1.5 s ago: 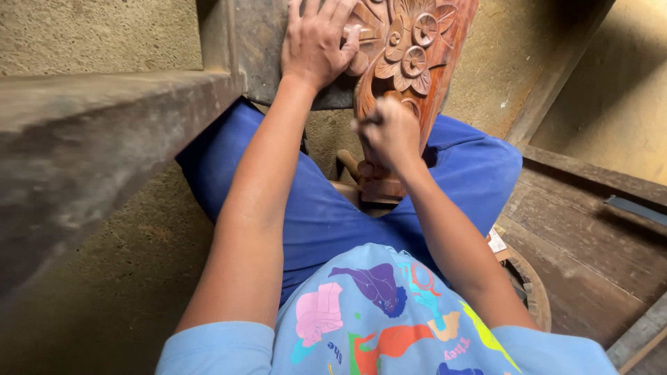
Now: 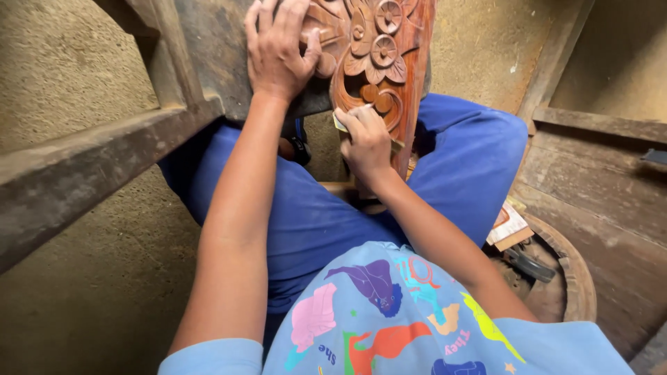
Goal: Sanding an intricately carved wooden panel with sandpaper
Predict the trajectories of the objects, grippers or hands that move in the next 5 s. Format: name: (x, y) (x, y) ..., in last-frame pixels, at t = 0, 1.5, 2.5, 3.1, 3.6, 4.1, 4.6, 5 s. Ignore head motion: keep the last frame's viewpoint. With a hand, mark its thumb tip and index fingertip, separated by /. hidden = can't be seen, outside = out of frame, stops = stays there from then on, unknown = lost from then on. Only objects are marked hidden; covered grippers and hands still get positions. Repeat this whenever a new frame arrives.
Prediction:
folded gray sandpaper: (344, 121) (391, 100) (430, 119) (430, 124) (420, 134) (387, 153) (375, 152) (451, 114)
right hand: (349, 134)/(338, 112) (373, 109)/(360, 94) (411, 130)/(397, 107) (399, 135)/(392, 110) (386, 140)/(381, 121) (353, 162)/(346, 145) (343, 152)/(338, 136) (429, 114)/(422, 102)

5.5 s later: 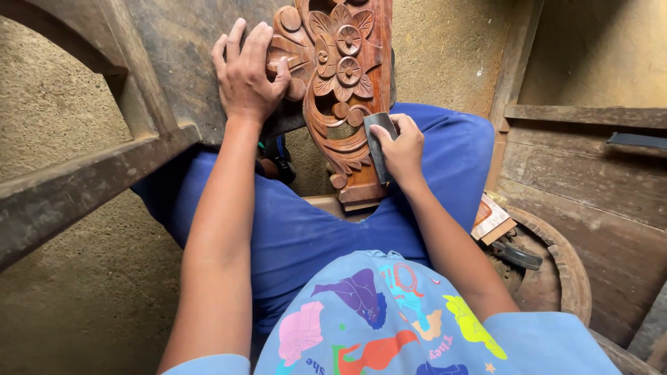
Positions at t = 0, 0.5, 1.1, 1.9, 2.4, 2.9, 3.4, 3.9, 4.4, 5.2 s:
folded gray sandpaper: (378, 144) (374, 120) (373, 121) (374, 93) (365, 115) (352, 110) (351, 111) (379, 94) (357, 107) (410, 76)
right hand: (376, 128)/(385, 125) (364, 107)/(373, 110) (363, 116)/(376, 124) (348, 97)/(341, 95) (369, 123)/(354, 104) (361, 116)/(347, 99) (358, 119)/(347, 98) (385, 97)/(370, 86) (361, 114)/(347, 103) (381, 101)/(371, 100)

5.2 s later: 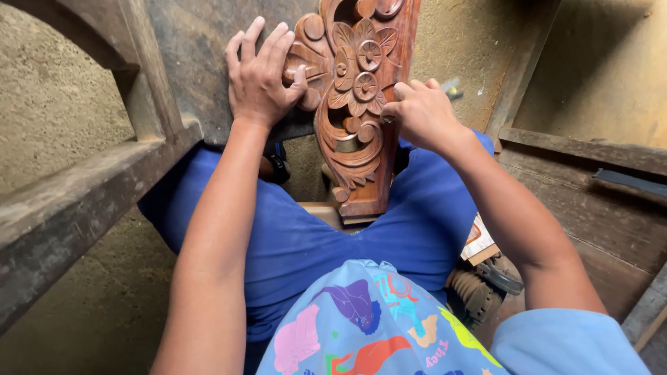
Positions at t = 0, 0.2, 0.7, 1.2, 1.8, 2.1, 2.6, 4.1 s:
carved reddish wooden panel: (360, 91) (360, 90) (358, 87) (357, 82) (358, 84) (357, 82) (358, 79) (348, 83)
folded gray sandpaper: (429, 97) (380, 131) (399, 115) (430, 100) (415, 88) (421, 93) (426, 103) (374, 115)
left hand: (299, 66)/(290, 33) (297, 65)/(288, 32) (292, 64)/(285, 29) (294, 61)/(285, 24) (294, 62)/(287, 25) (294, 61)/(284, 25) (295, 58)/(286, 22) (344, 196)/(326, 188)
right hand: (396, 118)/(385, 115) (382, 130)/(372, 119) (404, 121)/(395, 100) (401, 115)/(387, 99) (423, 76)/(415, 71) (385, 85)/(390, 82) (401, 111)/(386, 94) (370, 118)/(380, 115)

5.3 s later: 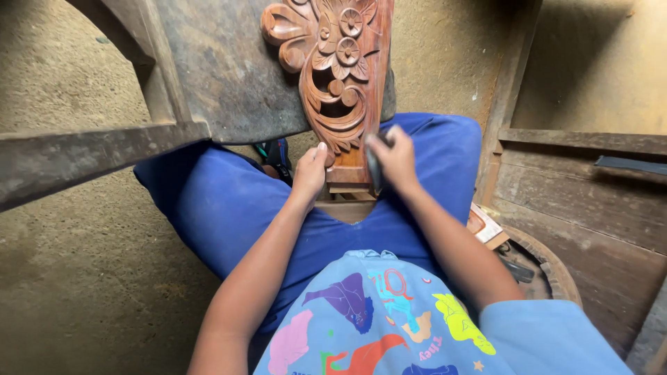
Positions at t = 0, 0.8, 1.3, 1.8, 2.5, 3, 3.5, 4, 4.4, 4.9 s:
carved reddish wooden panel: (342, 60) (339, 73) (338, 72) (337, 73) (329, 71) (335, 73) (336, 79) (336, 79) (339, 68) (339, 70)
folded gray sandpaper: (375, 162) (365, 187) (363, 173) (361, 171) (367, 158) (344, 169) (352, 166) (362, 165) (365, 175) (392, 149)
left hand: (324, 146)/(330, 157) (320, 147)/(330, 157) (317, 145)/(327, 157) (315, 143)/(328, 156) (312, 138)/(328, 152) (318, 143)/(331, 161) (320, 146)/(331, 158) (321, 153)/(331, 168) (328, 155)/(331, 161) (327, 158)/(330, 160)
right hand: (365, 140)/(382, 146) (358, 176)/(374, 184) (359, 176)/(348, 167) (338, 182)/(332, 172) (351, 166)/(337, 162) (335, 172)/(330, 162) (354, 162)/(341, 158) (362, 161)/(347, 157) (374, 177)/(363, 173) (372, 154)/(361, 151)

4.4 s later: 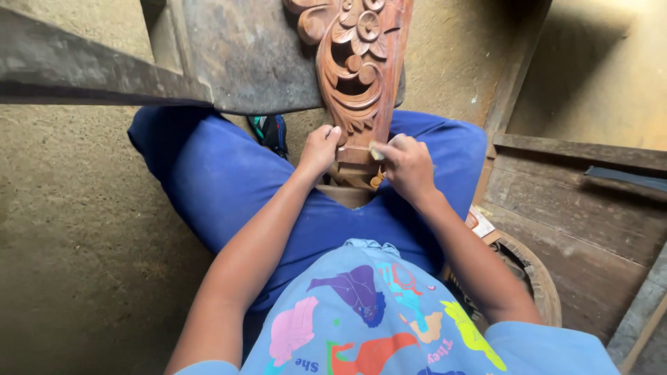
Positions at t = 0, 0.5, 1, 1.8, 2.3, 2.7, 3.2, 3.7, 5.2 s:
folded gray sandpaper: (377, 152) (406, 129) (379, 124) (353, 133) (343, 99) (416, 126) (397, 104) (358, 128) (408, 97)
left hand: (339, 132)/(339, 139) (338, 134)/(339, 138) (334, 129)/(338, 137) (330, 116)/(341, 137) (325, 127)/(337, 138) (336, 130)/(335, 130) (343, 130)/(338, 121) (342, 146)/(329, 130) (337, 142)/(324, 126)
right hand: (385, 155)/(375, 150) (385, 132)/(375, 128) (359, 125)/(344, 114) (342, 141)/(349, 133) (334, 104)/(351, 102) (422, 108)/(417, 102) (381, 106)/(392, 90) (353, 130)/(356, 124) (409, 102)/(398, 98)

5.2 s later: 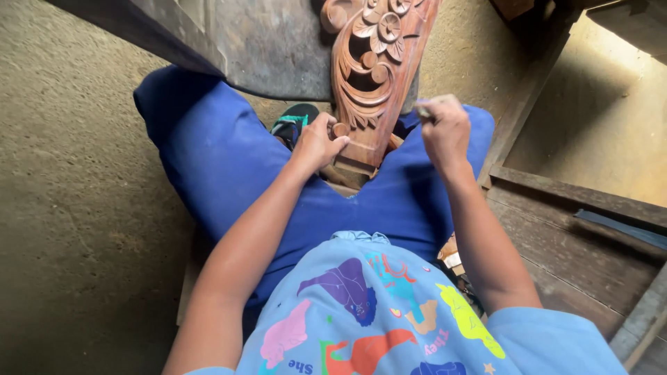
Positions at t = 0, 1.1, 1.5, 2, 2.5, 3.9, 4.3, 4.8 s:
carved reddish wooden panel: (379, 44) (386, 40) (384, 38) (385, 32) (385, 38) (371, 33) (371, 31) (376, 30)
folded gray sandpaper: (424, 108) (380, 112) (391, 113) (359, 53) (380, 126) (427, 76) (420, 66) (370, 131)
left hand: (347, 142)/(335, 125) (343, 144)/(337, 128) (348, 143)/(337, 124) (345, 142)/(336, 125) (346, 147)/(337, 131) (344, 89)/(344, 68) (350, 111)/(342, 68) (341, 131)/(329, 100)
right hand: (424, 113)/(415, 108) (345, 99)/(338, 88) (380, 111)/(378, 107) (366, 69)/(351, 44) (351, 130)/(342, 121) (427, 74)/(420, 64) (402, 85)/(399, 65) (360, 156)/(349, 150)

